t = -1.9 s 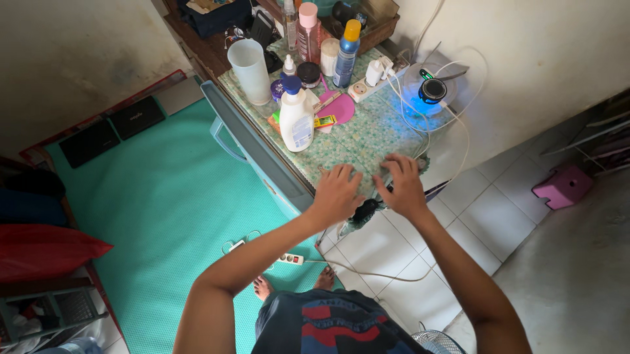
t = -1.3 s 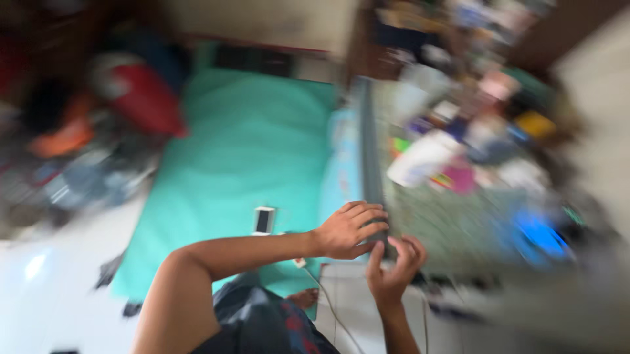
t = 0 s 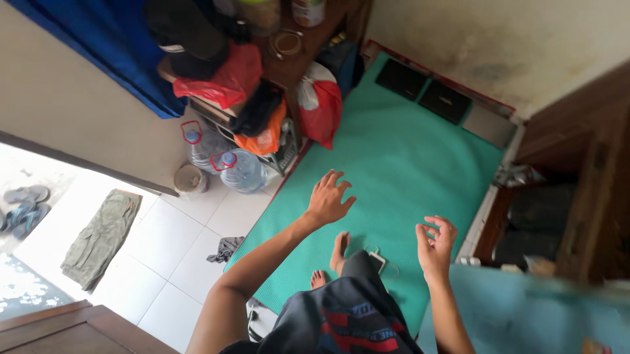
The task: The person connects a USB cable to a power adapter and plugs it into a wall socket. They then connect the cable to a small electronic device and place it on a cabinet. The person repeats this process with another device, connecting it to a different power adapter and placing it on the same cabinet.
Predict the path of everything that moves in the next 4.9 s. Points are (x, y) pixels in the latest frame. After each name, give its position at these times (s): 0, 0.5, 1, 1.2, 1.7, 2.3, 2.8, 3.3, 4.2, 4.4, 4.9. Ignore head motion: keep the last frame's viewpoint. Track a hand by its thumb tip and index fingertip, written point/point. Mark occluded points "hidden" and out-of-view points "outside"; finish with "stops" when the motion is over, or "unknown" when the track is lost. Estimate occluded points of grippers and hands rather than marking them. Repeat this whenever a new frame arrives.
small black power adapter: hidden (269, 2) (269, 2) (269, 2) (296, 5) outside outside (341, 2) outside outside (321, 4)
left hand: (353, 200)/(349, 186) (338, 142)/(332, 132) (318, 113)/(311, 107) (321, 105)/(314, 102) (317, 73)/(310, 72) (320, 25)/(305, 18) (322, 30)/(307, 24) (328, 37)/(312, 39) (339, 20)/(321, 12) (350, 29)/(337, 27) (345, 34)/(333, 34)
right hand: (418, 227)/(429, 218) (387, 157)/(390, 151) (315, 72)/(316, 70) (290, 39)/(291, 35) (299, 31)/(294, 23) (317, 22)/(308, 17) (322, 23)/(309, 18) (320, 43)/(311, 35) (311, 13)/(303, 3) (313, 15)/(309, 3) (318, 22)/(310, 11)

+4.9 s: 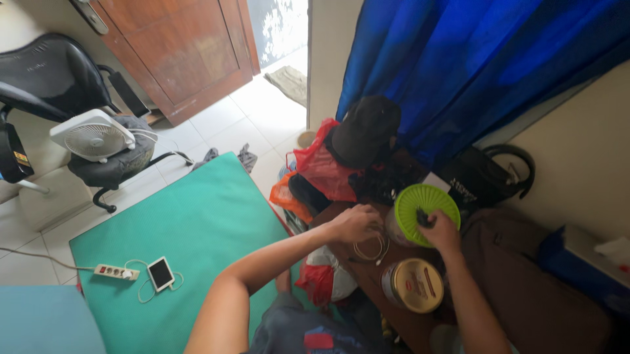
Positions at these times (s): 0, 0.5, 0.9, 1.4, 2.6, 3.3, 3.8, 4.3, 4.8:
small black power adapter: (423, 217) (435, 173) stops
oval mirror with maroon frame: hidden hidden outside outside outside (446, 117) (532, 236) (510, 238) (506, 236)
left hand: (377, 236)/(381, 224) (352, 126)/(352, 123) (327, 5)/(326, 0) outside outside (406, 133)/(404, 134) (472, 231)/(465, 233) (463, 223)/(460, 223) (466, 230)/(462, 219)
right hand: (418, 224)/(433, 216) (371, 48)/(375, 43) outside outside outside (479, 159)/(478, 155) (573, 274)/(574, 270) (546, 267)/(553, 270) (527, 254)/(548, 255)

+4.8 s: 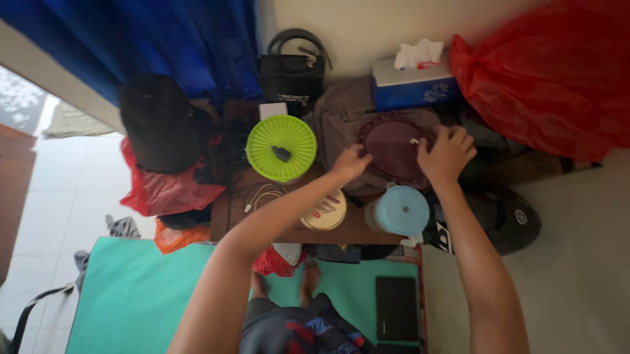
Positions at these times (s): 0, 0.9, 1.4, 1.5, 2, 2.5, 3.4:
small black power adapter: (282, 153) (283, 191) outside outside outside outside (94, 324)
oval mirror with maroon frame: (396, 146) (401, 191) stops
left hand: (369, 155)/(361, 146) (256, 230)/(240, 215) (138, 322)/(90, 323) (113, 344)/(66, 349) (105, 325)/(77, 323) (139, 292)/(119, 283) (163, 277)/(146, 271)
right hand: (423, 141)/(438, 129) (295, 179)/(291, 165) (113, 329)/(95, 315) outside/(63, 352) outside outside (284, 248)/(279, 245)

